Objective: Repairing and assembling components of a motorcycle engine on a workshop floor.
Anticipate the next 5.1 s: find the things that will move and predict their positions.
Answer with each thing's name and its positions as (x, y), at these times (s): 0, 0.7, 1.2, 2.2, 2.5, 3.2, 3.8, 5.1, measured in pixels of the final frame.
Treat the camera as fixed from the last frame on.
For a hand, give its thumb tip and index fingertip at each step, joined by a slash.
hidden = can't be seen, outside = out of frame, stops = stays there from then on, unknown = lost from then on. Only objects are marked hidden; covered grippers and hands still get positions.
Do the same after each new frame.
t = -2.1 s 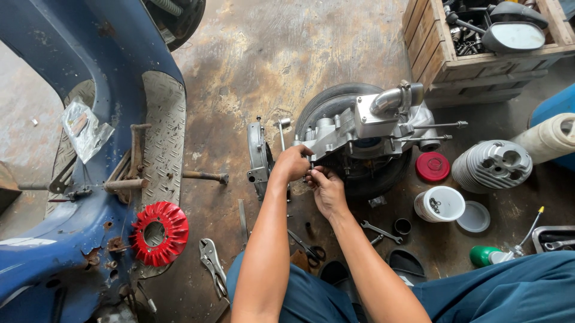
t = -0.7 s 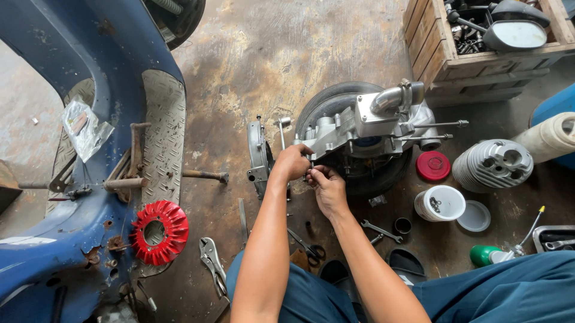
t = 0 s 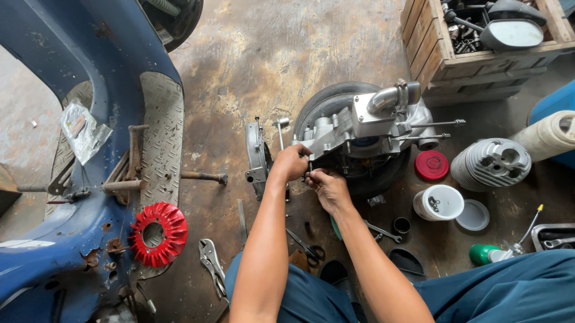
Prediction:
small dark metal bolt: (310, 164) hidden hidden (299, 119) (332, 131) (387, 193) (396, 193) (394, 190)
small steel nut: (310, 171) hidden hidden hidden hidden (394, 201) (405, 199) (413, 189)
left hand: (306, 159)/(310, 156) (315, 168)/(307, 152) (311, 150)/(308, 150) (295, 112)/(296, 113) (333, 131)/(327, 126) (382, 191)/(381, 180) (389, 194)/(389, 184) (384, 189)/(383, 187)
right hand: (310, 173)/(316, 171) (315, 183)/(320, 181) (316, 181)/(321, 180) (316, 184)/(318, 180) (337, 185)/(338, 179) (400, 214)/(401, 202) (408, 211)/(410, 198) (420, 199)/(418, 186)

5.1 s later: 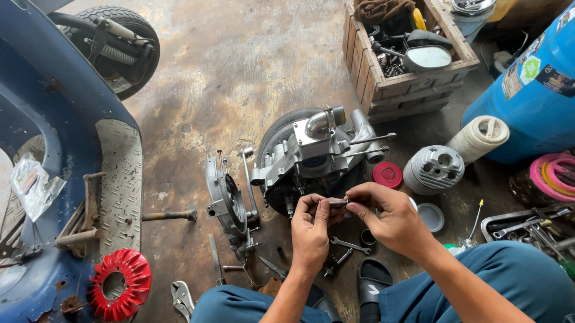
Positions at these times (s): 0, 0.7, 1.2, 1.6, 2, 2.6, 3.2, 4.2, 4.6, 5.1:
small dark metal bolt: (335, 203) (335, 204) (337, 203) (339, 203) (340, 206) (341, 207) (341, 205) (346, 211) (344, 210) hidden
left hand: (326, 204)/(326, 201) (327, 205)/(325, 202) (331, 208)/(327, 204) (339, 212)/(334, 198) (340, 212)/(342, 200) (342, 214)/(341, 202) (340, 213)/(339, 202) (341, 219)/(343, 208) (340, 217)/(342, 207) (350, 220)/(346, 206)
right hand: (352, 209)/(349, 197) (351, 210)/(348, 203) (352, 208)/(347, 198) (353, 207)/(349, 202) (351, 212)/(348, 206) (352, 213)/(348, 205) (352, 211)/(345, 201) (355, 205)/(362, 221) (356, 209)/(355, 215) (356, 208)/(360, 219)

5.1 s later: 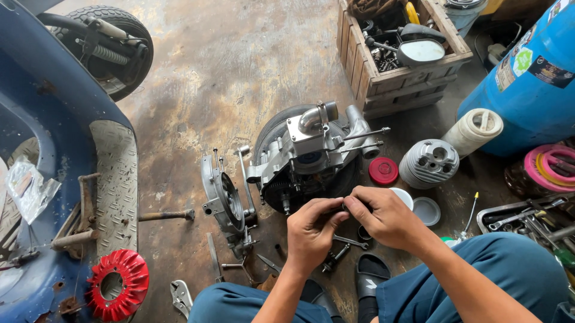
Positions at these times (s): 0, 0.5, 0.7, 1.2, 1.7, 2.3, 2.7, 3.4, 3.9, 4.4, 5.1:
right hand: (351, 203)/(356, 214) (351, 201)/(364, 216) (352, 205)/(356, 215) (357, 196)/(353, 207) (356, 196)/(349, 202) (351, 206)/(357, 216) (356, 211)/(353, 206) (355, 204)/(356, 208) (353, 206)/(363, 220) (354, 204)/(366, 227) (352, 207)/(359, 218)

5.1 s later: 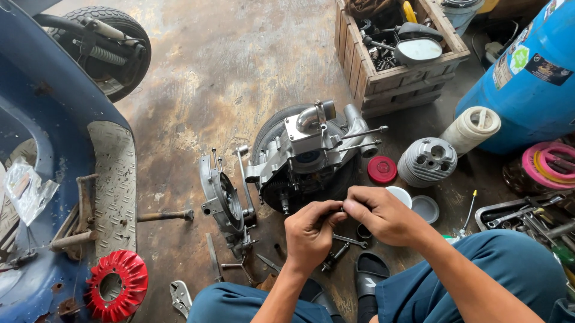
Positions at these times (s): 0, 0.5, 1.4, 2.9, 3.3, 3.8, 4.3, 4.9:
left hand: (335, 216)/(340, 204) (339, 217)/(342, 204) (336, 212)/(335, 207) (336, 211)/(336, 210) (332, 207)/(333, 210) (331, 206)/(334, 204) (338, 207)/(337, 205) (322, 194)/(334, 196)
right hand: (349, 205)/(356, 217) (349, 202)/(360, 216) (350, 202)/(353, 209) (348, 203)/(358, 215) (347, 210)/(348, 209) (344, 218)/(334, 201) (352, 209)/(349, 201) (395, 183)/(399, 178)

